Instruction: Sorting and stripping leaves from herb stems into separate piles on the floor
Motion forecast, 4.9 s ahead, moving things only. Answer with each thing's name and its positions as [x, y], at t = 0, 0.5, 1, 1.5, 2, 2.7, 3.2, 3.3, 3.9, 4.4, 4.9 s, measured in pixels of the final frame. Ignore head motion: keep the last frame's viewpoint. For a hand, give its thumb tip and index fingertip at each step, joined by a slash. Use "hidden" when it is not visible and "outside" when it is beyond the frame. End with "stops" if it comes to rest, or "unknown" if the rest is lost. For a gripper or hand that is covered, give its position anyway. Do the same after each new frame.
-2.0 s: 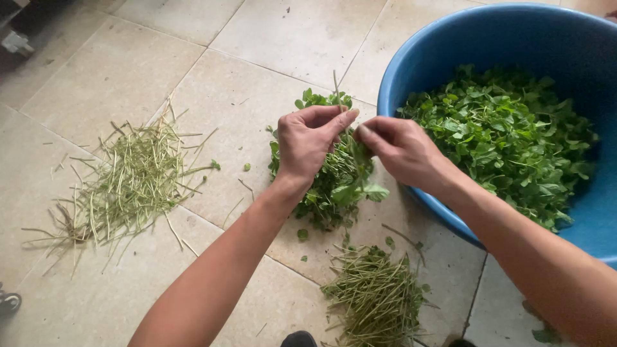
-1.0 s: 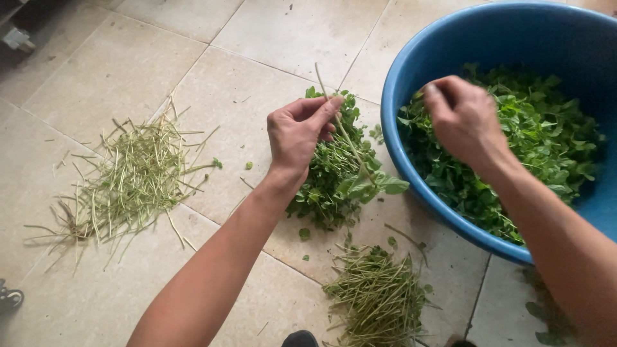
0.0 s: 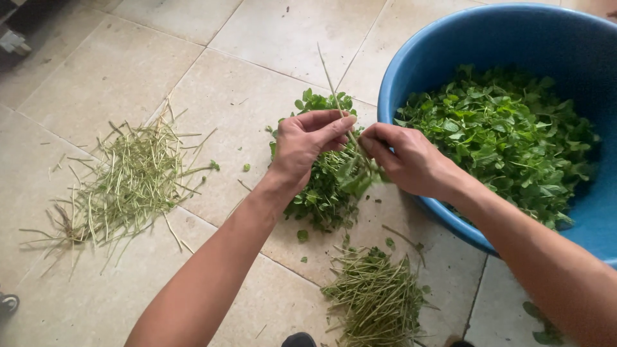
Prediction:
long-stemmed herb sprig: [347, 125] [341, 119] [339, 117] [323, 107] [324, 101] [304, 101] hidden hidden hidden hidden hidden
short herb sprig: hidden hidden hidden hidden hidden hidden hidden hidden [332, 114] [355, 134] [361, 132]
handful of green herb leaves: hidden hidden hidden hidden hidden [383, 155] [435, 119] [435, 124] [410, 143] [398, 150] [386, 157]
left hand: [349, 120]/[343, 113] [348, 110]/[334, 111] [356, 118]/[348, 113] [334, 114]/[329, 105] [345, 109]/[334, 105] [349, 111]/[341, 110] [379, 279]/[366, 272] [347, 210]/[349, 220] [329, 105]/[328, 107] [349, 119]/[346, 119] [348, 118]/[343, 119]
right hand: [364, 146]/[361, 151] [355, 145]/[352, 148] [364, 135]/[362, 139] [433, 102]/[427, 99] [372, 146]/[369, 146] [375, 124]/[373, 129] [437, 86]/[428, 103] [432, 86]/[426, 106] [398, 121]/[386, 108] [353, 132]/[350, 129] [364, 118]/[351, 121]

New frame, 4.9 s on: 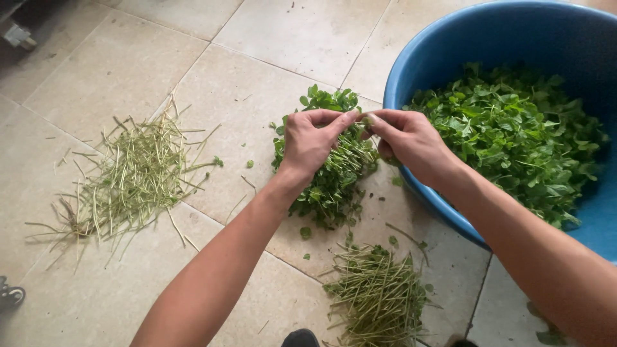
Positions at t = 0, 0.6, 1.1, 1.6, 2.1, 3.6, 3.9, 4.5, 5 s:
short herb sprig: [365, 130] [363, 135] [357, 117] hidden hidden hidden hidden hidden hidden
leafy herb sprig: hidden hidden hidden hidden hidden [334, 128] [350, 131] [354, 136] [339, 127]
handful of green herb leaves: [390, 156] [393, 164] [394, 162] [430, 142] [428, 149] hidden hidden hidden [392, 123]
left hand: [353, 116]/[348, 117] [350, 109]/[348, 113] [347, 99]/[345, 104] [362, 247]/[364, 245] [330, 153]/[338, 156] [323, 84]/[318, 85] [348, 103]/[342, 100] [348, 109]/[338, 100] [323, 96]/[315, 93]
right hand: [369, 116]/[356, 119] [365, 128]/[358, 133] [373, 128]/[369, 135] [418, 109]/[410, 111] [411, 117]/[398, 117] [343, 119]/[337, 112] [348, 120]/[343, 124] [353, 123]/[348, 134] [373, 123]/[369, 121]

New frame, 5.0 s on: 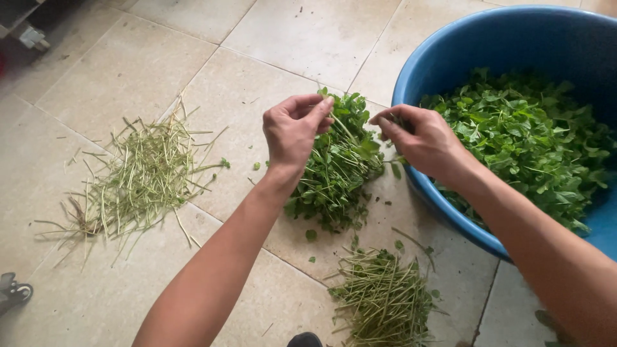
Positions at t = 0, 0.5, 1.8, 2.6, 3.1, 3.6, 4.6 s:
leafy herb sprig: hidden hidden hidden hidden [332, 157] [332, 122] [352, 106]
handful of green herb leaves: [397, 127] hidden [404, 146] [418, 157] [399, 172] hidden hidden
left hand: [328, 99]/[321, 96] [308, 90]/[300, 95] [330, 105]/[325, 107] [329, 187]/[330, 186] [333, 125]/[330, 116] [299, 80]/[297, 78] [308, 87]/[304, 91]
right hand: [378, 127]/[374, 124] [373, 163]/[370, 161] [394, 113]/[387, 125] [393, 130]/[385, 128] [368, 144]/[360, 146] [341, 180]/[337, 174] [373, 133]/[368, 135]

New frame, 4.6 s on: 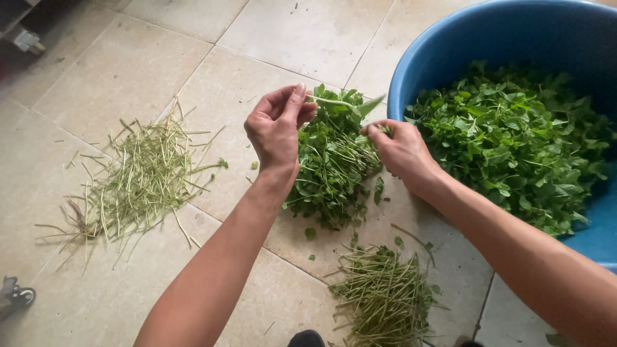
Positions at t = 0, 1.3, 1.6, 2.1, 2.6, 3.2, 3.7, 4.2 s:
thin herb sprig: hidden hidden hidden [382, 192] [357, 177] [330, 155] [342, 135] hidden
handful of green herb leaves: hidden [411, 136] [411, 144] [413, 151] [380, 148] [391, 157] [381, 154] [408, 145]
left hand: [300, 86]/[297, 90] [383, 246]/[388, 239] [370, 189]/[371, 199] [374, 179]/[378, 183] [359, 180]/[365, 183] [328, 148]/[329, 151] [348, 131]/[350, 135] [348, 249]/[347, 247]
right hand: [368, 130]/[363, 133] [407, 100]/[400, 117] [397, 104]/[393, 119] [391, 122]/[390, 135] [357, 161]/[355, 163] [372, 141]/[377, 162] [364, 146]/[364, 156] [406, 110]/[399, 125]

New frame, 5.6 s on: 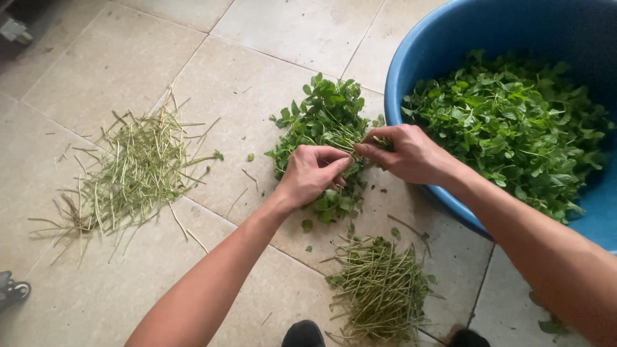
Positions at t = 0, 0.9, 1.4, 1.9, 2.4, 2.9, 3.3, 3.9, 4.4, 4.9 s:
leafy herb sprig: [342, 175] [348, 135] hidden hidden hidden hidden hidden hidden hidden hidden
leafy herb sprig: hidden hidden hidden hidden [303, 111] [339, 127] [351, 133] [337, 134] [335, 117] [348, 128]
handful of green herb leaves: [379, 145] [382, 157] [402, 141] [404, 149] [392, 152] [373, 152] [382, 125] [375, 171] [377, 152] [381, 145]
left hand: [347, 164]/[352, 157] [329, 115]/[329, 115] [341, 209]/[343, 210] [315, 147]/[322, 155] [309, 103]/[297, 91] [340, 121]/[330, 105] [347, 140]/[348, 122] [331, 106]/[321, 100] [328, 101]/[318, 96] [336, 109]/[326, 108]
right hand: [357, 149]/[360, 156] [367, 142]/[365, 148] [397, 111]/[393, 118] [392, 121]/[390, 130] [378, 127]/[373, 134] [350, 130]/[346, 128] [361, 117]/[363, 126] [353, 150]/[347, 157] [366, 132]/[364, 142] [356, 116]/[354, 125]

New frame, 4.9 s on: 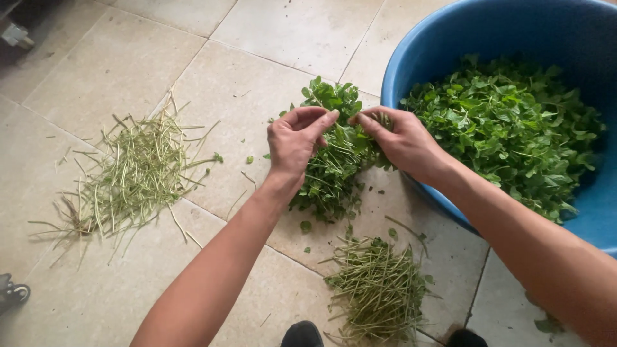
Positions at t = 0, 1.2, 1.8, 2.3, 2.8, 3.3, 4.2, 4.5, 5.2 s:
leafy herb sprig: hidden hidden [311, 158] [333, 149] [340, 150] [326, 160] [342, 145] [338, 136] [341, 130]
handful of green herb leaves: [379, 147] [395, 148] [391, 155] [372, 153] [372, 159] [377, 136] [378, 140] [371, 145] [367, 150]
left hand: [336, 111]/[325, 110] [306, 176]/[310, 178] [313, 155]/[312, 143] [331, 130]/[328, 131] [340, 135]/[335, 133] [317, 136]/[315, 137] [323, 123]/[314, 121] [322, 122]/[311, 122] [325, 106]/[318, 110]
right hand: [355, 118]/[353, 127] [385, 118]/[383, 128] [376, 129]/[379, 141] [350, 137]/[348, 135] [345, 149]/[344, 144] [350, 119]/[352, 117] [354, 110]/[363, 128] [349, 125]/[346, 125] [352, 133]/[351, 143]

